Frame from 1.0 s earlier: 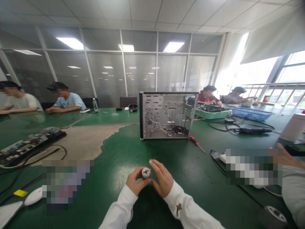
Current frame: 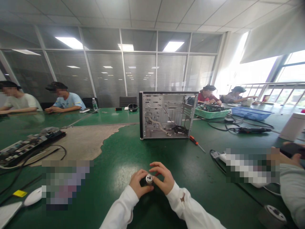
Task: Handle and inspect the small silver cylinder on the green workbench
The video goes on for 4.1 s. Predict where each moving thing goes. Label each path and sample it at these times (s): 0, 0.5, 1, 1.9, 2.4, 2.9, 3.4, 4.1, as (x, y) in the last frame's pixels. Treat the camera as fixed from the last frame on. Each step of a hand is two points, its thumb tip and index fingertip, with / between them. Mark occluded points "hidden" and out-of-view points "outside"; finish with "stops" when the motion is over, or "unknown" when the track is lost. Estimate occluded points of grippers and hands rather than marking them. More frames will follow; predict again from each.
small silver cylinder: (149, 180) (148, 181) (144, 174) (142, 172) (141, 172) (142, 172) (142, 172) (166, 180)
left hand: (153, 190)/(152, 178) (152, 189)/(151, 178) (146, 181)/(146, 172) (135, 179)/(141, 168) (136, 179)/(141, 168) (135, 179)/(141, 168) stops
right hand: (155, 178)/(150, 173) (153, 179)/(149, 177) (158, 171)/(156, 171) (161, 178)/(155, 178) (158, 174)/(156, 175) (173, 167)/(167, 162) (168, 167)/(164, 163) (168, 188)/(168, 171)

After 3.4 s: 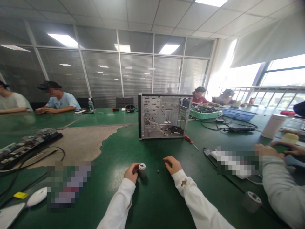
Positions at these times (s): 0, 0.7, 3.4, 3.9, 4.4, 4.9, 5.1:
small silver cylinder: (142, 170) (166, 175) (260, 212) (260, 212) (261, 210) (260, 208) (259, 207)
small silver cylinder: (252, 202) (252, 202) (252, 202) (252, 202) (252, 202) (212, 190) (197, 185)
right hand: (167, 164)/(162, 161) (167, 182)/(167, 167) unknown

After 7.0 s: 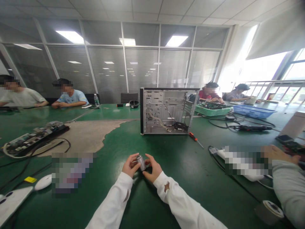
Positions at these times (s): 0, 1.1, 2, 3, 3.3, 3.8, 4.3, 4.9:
small silver cylinder: (141, 163) (143, 166) (148, 160) (143, 166) (139, 162) (140, 162) stops
left hand: (141, 164)/(138, 155) (140, 164)/(144, 159) (144, 166)/(143, 165) (144, 165)/(142, 156) (139, 161)/(136, 155) (139, 162)/(135, 160) (139, 162)/(136, 160) (140, 163)/(139, 159)
right hand: (145, 173)/(146, 155) (144, 176)/(146, 157) (152, 160)/(150, 159) (151, 160)/(144, 167) (152, 159)/(146, 165) (152, 162)/(152, 158) (152, 162)/(152, 155) (150, 160)/(152, 159)

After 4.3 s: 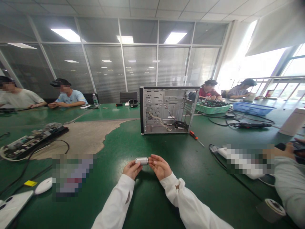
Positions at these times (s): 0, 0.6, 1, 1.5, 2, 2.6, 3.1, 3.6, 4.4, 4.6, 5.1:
small silver cylinder: (142, 162) (144, 162) (144, 161) (146, 163) (144, 166) (146, 166) (145, 165) (141, 163) (141, 163) (143, 165) (145, 169)
left hand: (140, 163)/(137, 161) (142, 164)/(140, 161) (141, 166)/(139, 157) (145, 170)/(143, 160) (148, 169)/(146, 159) (146, 172)/(144, 159) (149, 169)/(144, 160) (139, 160)/(136, 158) (143, 167)/(139, 155) (145, 170)/(142, 157) (150, 175)/(148, 165)
right hand: (154, 163)/(153, 156) (152, 161)/(153, 160) (153, 159)/(146, 166) (155, 160)/(145, 163) (149, 167)/(150, 158) (148, 178)/(147, 159) (149, 166)/(147, 166) (152, 160)/(147, 162) (150, 163)/(149, 163) (149, 165)/(149, 161) (149, 168)/(148, 164)

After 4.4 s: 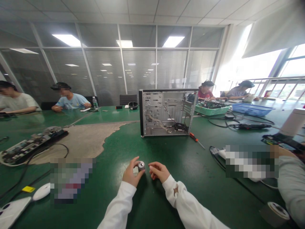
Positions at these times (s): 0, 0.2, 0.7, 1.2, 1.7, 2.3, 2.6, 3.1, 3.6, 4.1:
small silver cylinder: (141, 166) (143, 168) (146, 172) (146, 172) (142, 168) (140, 166) (140, 169) stops
left hand: (144, 170)/(139, 159) (146, 173)/(142, 161) (150, 178)/(148, 169) (150, 178)/(149, 170) (145, 172)/(143, 165) (142, 171)/(140, 162) (136, 176)/(139, 161) (134, 177)/(139, 163) (132, 180)/(138, 165) (129, 192)/(135, 175)
right hand: (150, 166)/(149, 166) (150, 168)/(149, 165) (149, 171)/(148, 168) (151, 170)/(148, 169) (154, 166)/(153, 166) (158, 166)/(156, 164) (163, 162)/(161, 158) (163, 164)/(160, 159) (164, 168)/(160, 164) (164, 179)/(159, 173)

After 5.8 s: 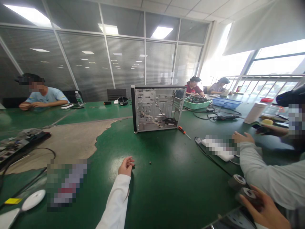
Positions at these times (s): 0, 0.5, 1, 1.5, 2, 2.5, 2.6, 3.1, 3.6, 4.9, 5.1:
small silver cylinder: (237, 183) (237, 183) (237, 183) (237, 183) (237, 183) (237, 183) (237, 183) (237, 183) (237, 183) (216, 171) (209, 169)
small silver cylinder: (245, 197) (242, 185) (239, 184) (239, 184) (239, 184) (239, 184) (239, 184) (239, 184) (240, 184) hidden hidden
right hand: (241, 196)/(249, 185) (237, 183)/(243, 174) (167, 178)/(160, 166) (168, 174)/(162, 174) (245, 178)/(241, 171) (243, 179)/(240, 175) (242, 179)/(240, 175) (244, 181)/(243, 180) (239, 185)/(235, 174) (218, 172)/(212, 165) (210, 170)/(204, 163)

